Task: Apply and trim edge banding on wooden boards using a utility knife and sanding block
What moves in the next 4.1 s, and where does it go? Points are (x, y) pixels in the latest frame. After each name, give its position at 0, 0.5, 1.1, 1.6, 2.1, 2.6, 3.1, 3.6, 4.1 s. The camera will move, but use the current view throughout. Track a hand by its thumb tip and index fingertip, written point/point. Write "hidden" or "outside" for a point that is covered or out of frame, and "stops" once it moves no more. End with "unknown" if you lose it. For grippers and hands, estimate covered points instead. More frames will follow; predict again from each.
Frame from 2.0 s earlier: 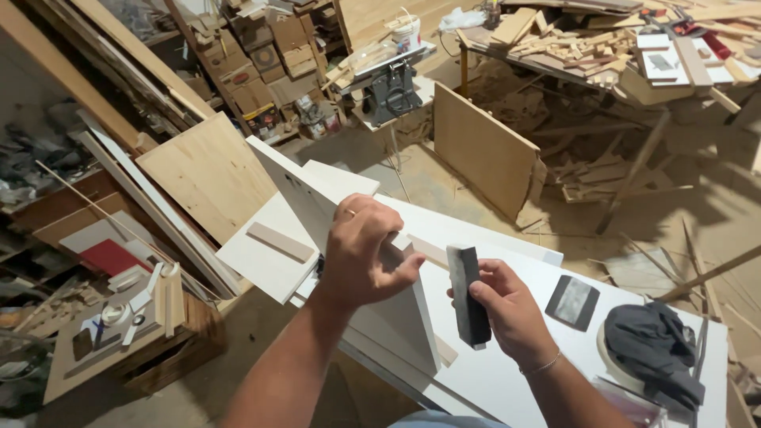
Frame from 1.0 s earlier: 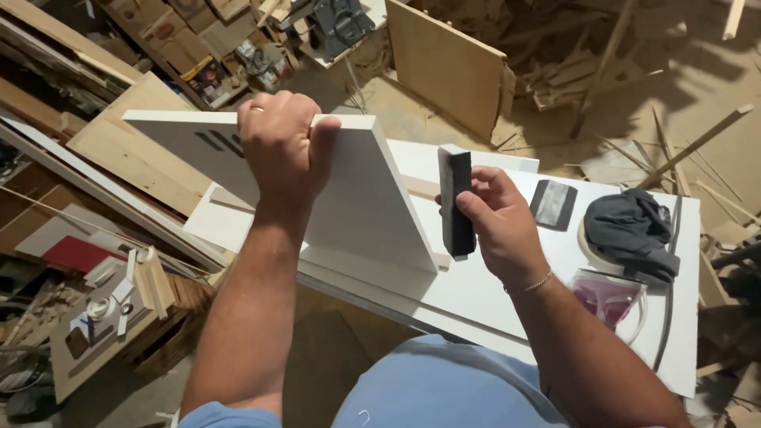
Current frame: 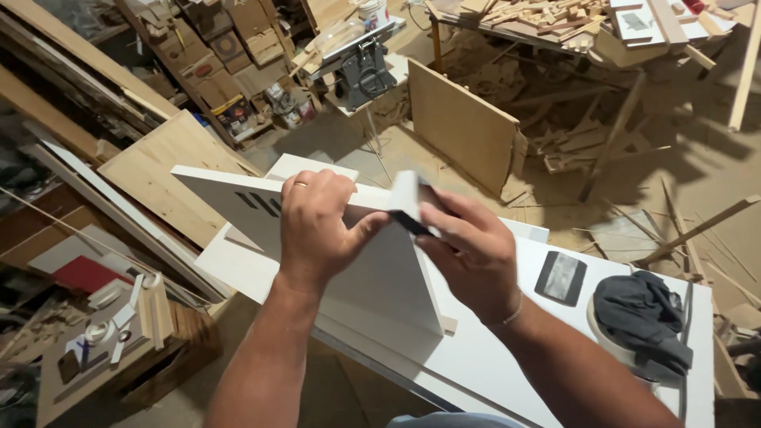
white laminated board with black markings: (347, 266) (356, 261) (365, 257) (370, 256) (374, 257) (372, 256) stops
white sanding block wrapped in dark sandpaper: (416, 207) (409, 197) (400, 199) (402, 197) (448, 191) (415, 200) (417, 197) (428, 192) (416, 193)
right hand: (419, 233)/(427, 206) (410, 227)/(422, 197) (402, 230)/(411, 204) (404, 226)/(415, 200) (444, 213)/(455, 187) (411, 226)/(423, 203) (413, 223)/(423, 204) (422, 219)/(436, 197) (412, 219)/(423, 200)

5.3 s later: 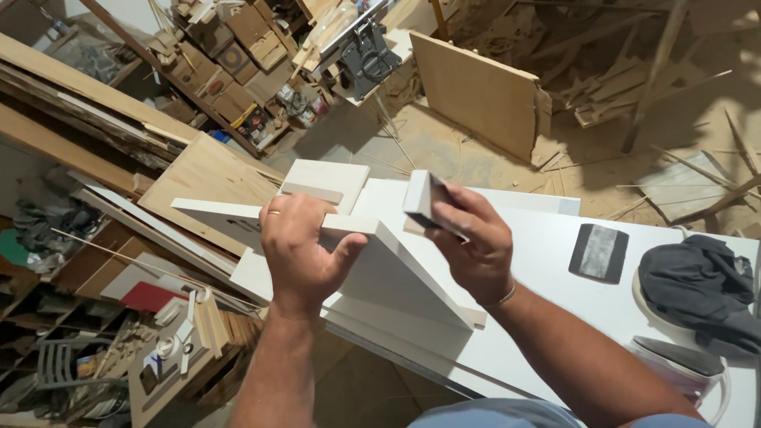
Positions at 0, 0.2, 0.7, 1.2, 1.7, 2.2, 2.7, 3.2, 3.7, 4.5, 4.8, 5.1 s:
white laminated board with black markings: (358, 276) (355, 277) (351, 282) (345, 279) (333, 286) (365, 297) (382, 286) (382, 288) (380, 294) (377, 287) (385, 299) (383, 295)
white sanding block wrapped in dark sandpaper: (430, 203) (404, 214) (385, 215) (357, 220) (365, 215) (459, 213) (467, 249) (466, 259) (466, 262) stops
left hand: (366, 247)/(332, 226) (368, 246)/(332, 225) (366, 249)/(332, 226) (362, 231)/(328, 227) (356, 234)/(325, 229) (389, 247)/(355, 199) (338, 236)/(367, 241) (375, 234)/(357, 262) (395, 245)/(362, 243) (340, 236)/(361, 229) (395, 255)/(353, 224) (371, 240)/(353, 223)
right hand: (429, 227)/(437, 205) (406, 243)/(414, 219) (391, 243)/(398, 218) (384, 246)/(371, 221) (389, 245)/(375, 218) (467, 239)/(465, 210) (475, 270)/(470, 248) (475, 279)/(469, 257) (474, 282)/(468, 260) stops

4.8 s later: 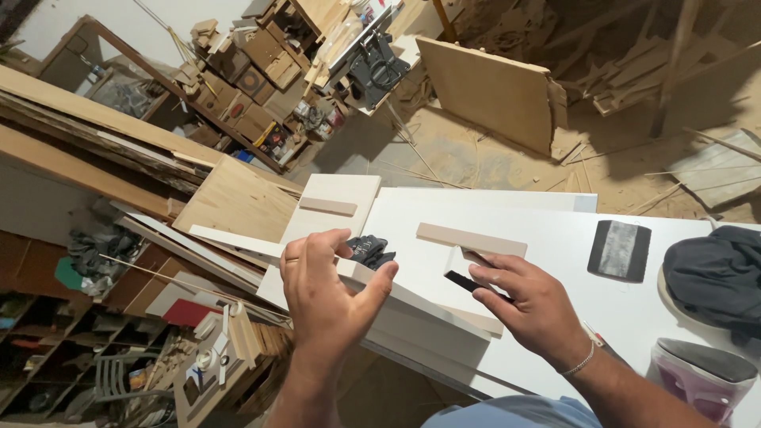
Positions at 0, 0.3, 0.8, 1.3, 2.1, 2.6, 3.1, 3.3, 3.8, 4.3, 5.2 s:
white laminated board with black markings: (384, 311) (380, 308) (374, 302) (369, 305) (375, 298) (376, 298) (340, 272) (313, 249) (302, 263) (302, 261) (304, 249)
white sanding block wrapped in dark sandpaper: (470, 272) (469, 272) (453, 269) (376, 261) (376, 247) (428, 255) (398, 258) (366, 276) (342, 323) (337, 321) (335, 309)
left hand: (391, 267)/(349, 240) (365, 255)/(348, 239) (335, 270)/(347, 249) (337, 272)/(317, 220) (341, 265)/(321, 214) (357, 272)/(352, 250) (356, 296)/(327, 260) (322, 316)/(317, 282) (245, 299)/(289, 299) (250, 295)/(287, 301) (260, 281)/(291, 293)
right hand: (480, 292)/(473, 270) (479, 292)/(473, 271) (463, 279)/(446, 258) (398, 276)/(373, 255) (398, 259)/(375, 240) (436, 257)/(420, 242) (421, 269)/(399, 251) (391, 288)/(368, 273) (368, 336)/(344, 318) (362, 335)/(338, 317) (359, 327)/(337, 307)

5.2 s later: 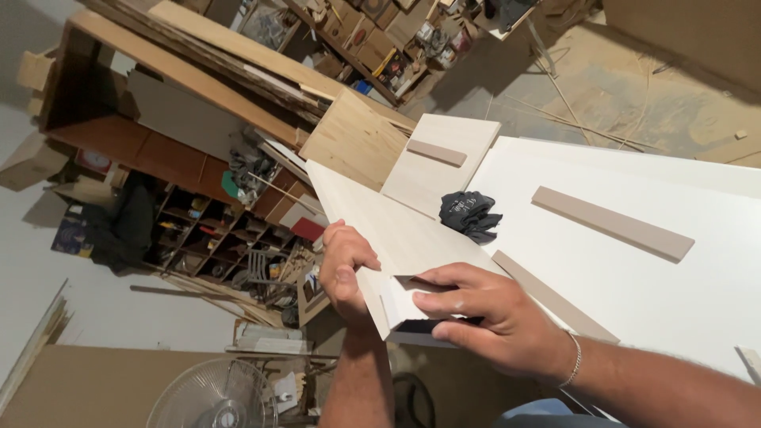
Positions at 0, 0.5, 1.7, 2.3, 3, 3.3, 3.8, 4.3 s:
white laminated board with black markings: (390, 237) (392, 235) (365, 267) (372, 343) (361, 301) (359, 324) (393, 322) (419, 288)
white sanding block wrapped in dark sandpaper: (414, 303) (422, 282) (516, 293) (620, 355) (597, 386) (598, 382) (613, 350) (606, 345)
left hand: (341, 268)/(373, 276) (341, 267)/(377, 272) (447, 302)/(413, 294) (356, 266)/(378, 276) (434, 313)/(404, 276) (415, 352)/(389, 287) (410, 361)/(383, 302) (413, 341)/(420, 311)
right hand: (436, 328)/(416, 302) (442, 310)/(429, 280) (520, 305)/(516, 273) (620, 365)/(624, 329) (590, 393)/(609, 367) (590, 388)/(611, 362) (615, 356)/(621, 326) (610, 349)/(605, 320)

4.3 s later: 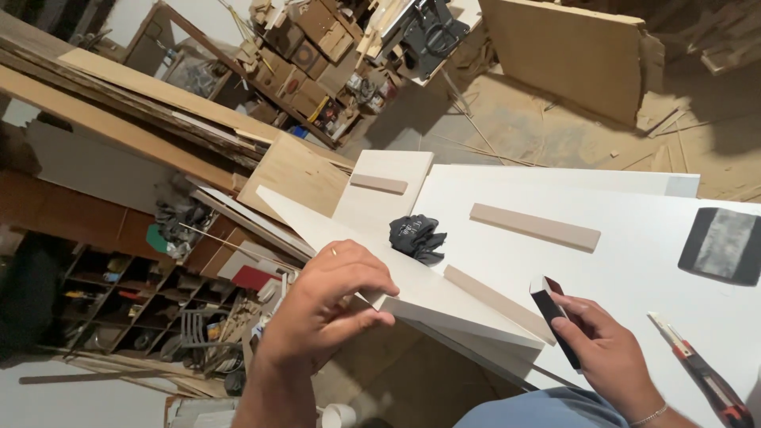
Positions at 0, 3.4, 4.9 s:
white laminated board with black markings: (392, 271) (397, 307) (435, 320)
white sanding block wrapped in dark sandpaper: (555, 319) (544, 346) (613, 346)
left hand: (393, 323)/(395, 295) (398, 311)/(399, 263) (575, 401)/(538, 353)
right hand: (559, 321)/(550, 297) (515, 373)/(531, 358) (626, 353)/(625, 351)

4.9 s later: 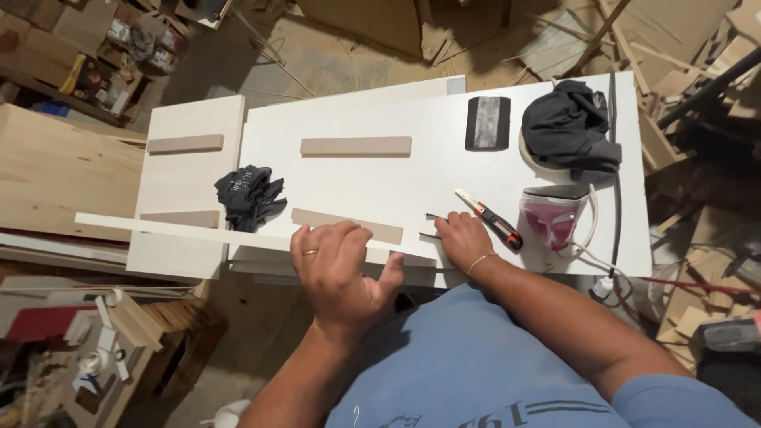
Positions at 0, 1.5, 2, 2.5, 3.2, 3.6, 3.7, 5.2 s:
white laminated board with black markings: (262, 243) (220, 236) (232, 235) (241, 232) (258, 233) (266, 232) (274, 229) (272, 233)
white sanding block wrapped in dark sandpaper: (436, 228) (399, 247) (390, 249) (398, 245) (416, 237) (411, 247) (440, 222) (423, 208)
left hand: (406, 261)/(371, 238) (390, 252)/(363, 236) (392, 250)/(365, 231) (396, 254)/(365, 228) (398, 256)/(367, 231) (394, 258)/(369, 235) (411, 264)/(371, 236) (408, 272)/(375, 236)
right hand: (446, 230)/(445, 228) (409, 273)/(409, 247) (406, 275)/(406, 253) (412, 265)/(414, 247) (427, 258)/(428, 242) (424, 260)/(421, 247) (446, 249)/(445, 225) (442, 218)/(422, 207)

